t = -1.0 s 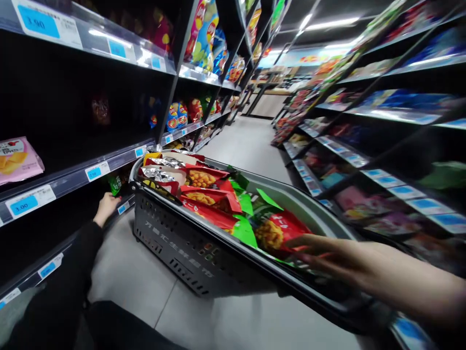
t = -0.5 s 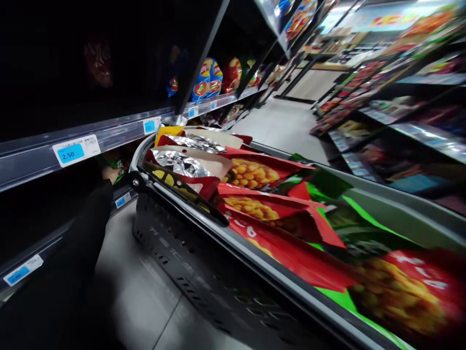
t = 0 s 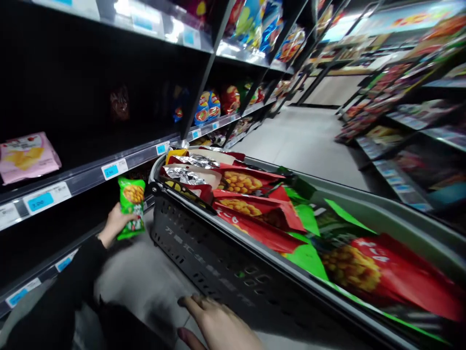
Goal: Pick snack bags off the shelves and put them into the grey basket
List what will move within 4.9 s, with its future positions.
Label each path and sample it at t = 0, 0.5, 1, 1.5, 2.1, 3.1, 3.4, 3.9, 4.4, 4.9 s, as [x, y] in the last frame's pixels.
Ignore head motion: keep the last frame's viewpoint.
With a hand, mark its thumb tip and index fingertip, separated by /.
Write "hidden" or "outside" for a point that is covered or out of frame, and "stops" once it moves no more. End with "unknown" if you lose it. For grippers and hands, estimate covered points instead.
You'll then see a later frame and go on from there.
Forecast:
green peanut snack bag: [131, 208] [135, 280] [141, 280] [141, 282] [142, 282] [138, 289] [159, 285] [157, 293] [155, 294] [151, 297]
left hand: [134, 214]/[128, 205] [135, 279]/[135, 268] [134, 272]/[139, 265] [130, 269]/[141, 264] [126, 261]/[143, 262] [138, 287]/[140, 268] [148, 292]/[140, 273] [160, 319]/[152, 279] [161, 317]/[153, 280] [155, 299]/[152, 287]

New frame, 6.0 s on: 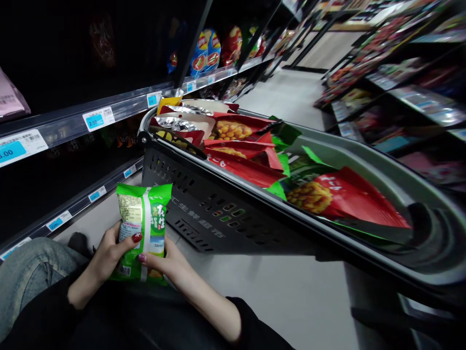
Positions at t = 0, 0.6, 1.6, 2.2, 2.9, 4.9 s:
green peanut snack bag: [143, 233] [147, 235] [129, 228] [136, 235] [135, 237] [151, 235]
left hand: [141, 233]/[144, 225] [144, 255]/[144, 228] [136, 234]/[133, 215] [128, 234]/[135, 227] [128, 225]/[141, 225] [136, 238]/[136, 213]
right hand: [136, 255]/[139, 233] [139, 273]/[143, 234] [145, 259]/[136, 234] [152, 237]/[154, 238] [152, 235]/[153, 239] [136, 263]/[143, 222]

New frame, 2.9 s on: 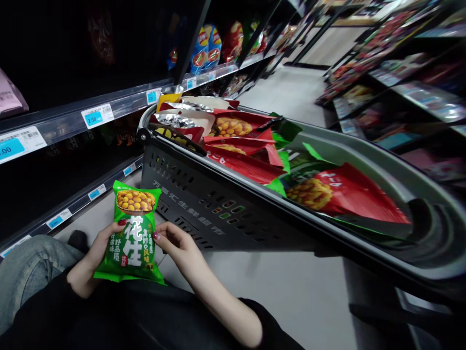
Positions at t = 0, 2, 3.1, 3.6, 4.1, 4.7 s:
green peanut snack bag: [134, 234] [150, 232] [145, 227] [143, 236] [144, 235] [149, 226]
left hand: [128, 223]/[140, 222] [135, 235]/[136, 210] [151, 241]/[150, 226] [146, 233]/[144, 221] [147, 234]/[145, 221] [154, 256]/[149, 225]
right hand: [151, 232]/[153, 236] [135, 259]/[143, 219] [147, 247]/[140, 229] [144, 235]/[136, 226] [144, 236]/[135, 227] [150, 262]/[143, 228]

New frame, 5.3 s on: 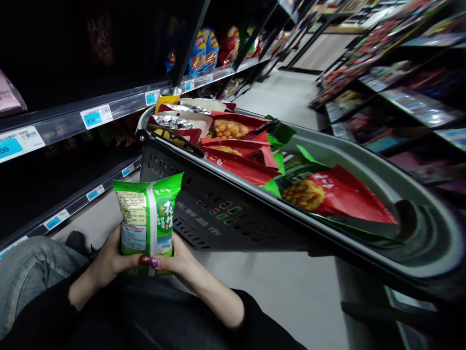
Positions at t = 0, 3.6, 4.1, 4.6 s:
green peanut snack bag: [147, 227] hidden hidden [309, 169]

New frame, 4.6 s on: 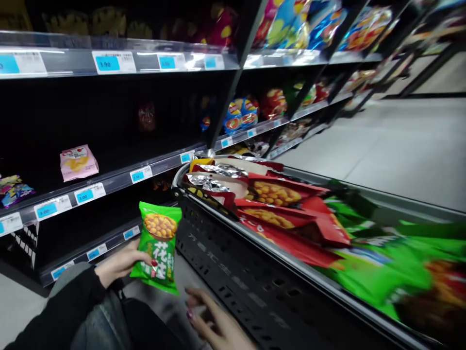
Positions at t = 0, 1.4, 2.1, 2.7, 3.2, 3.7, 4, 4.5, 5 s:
green peanut snack bag: [157, 247] [162, 297] [175, 284] [169, 292] [169, 297] [172, 278] [172, 277] [161, 272] [172, 283]
right hand: [189, 306]/[183, 290] [176, 295]/[167, 311] [166, 310]/[172, 279] [169, 302]/[167, 285] [168, 299]/[167, 289] [169, 319]/[171, 277] [168, 313]/[173, 277] [169, 328]/[157, 295] [179, 297]/[179, 279]

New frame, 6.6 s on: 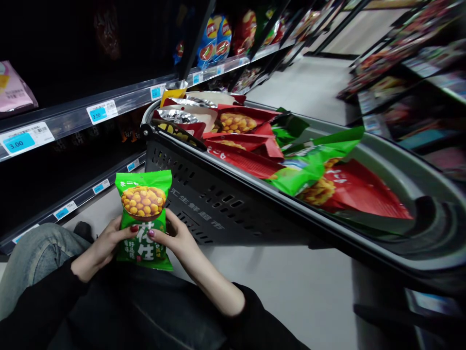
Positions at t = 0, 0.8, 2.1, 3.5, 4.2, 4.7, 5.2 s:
green peanut snack bag: [143, 220] [143, 216] [150, 231] [150, 218] [162, 226] [152, 228] [150, 236]
left hand: [141, 227]/[145, 214] [132, 230]/[137, 202] [153, 246]/[153, 224] [152, 245]/[146, 214] [141, 236]/[129, 198] [153, 250]/[152, 227] [143, 227]/[148, 228]
right hand: [146, 231]/[149, 212] [158, 225]/[147, 208] [154, 214]/[145, 214] [157, 220]/[154, 209] [168, 224]/[162, 209] [149, 241]/[147, 207] [151, 219]/[148, 212]

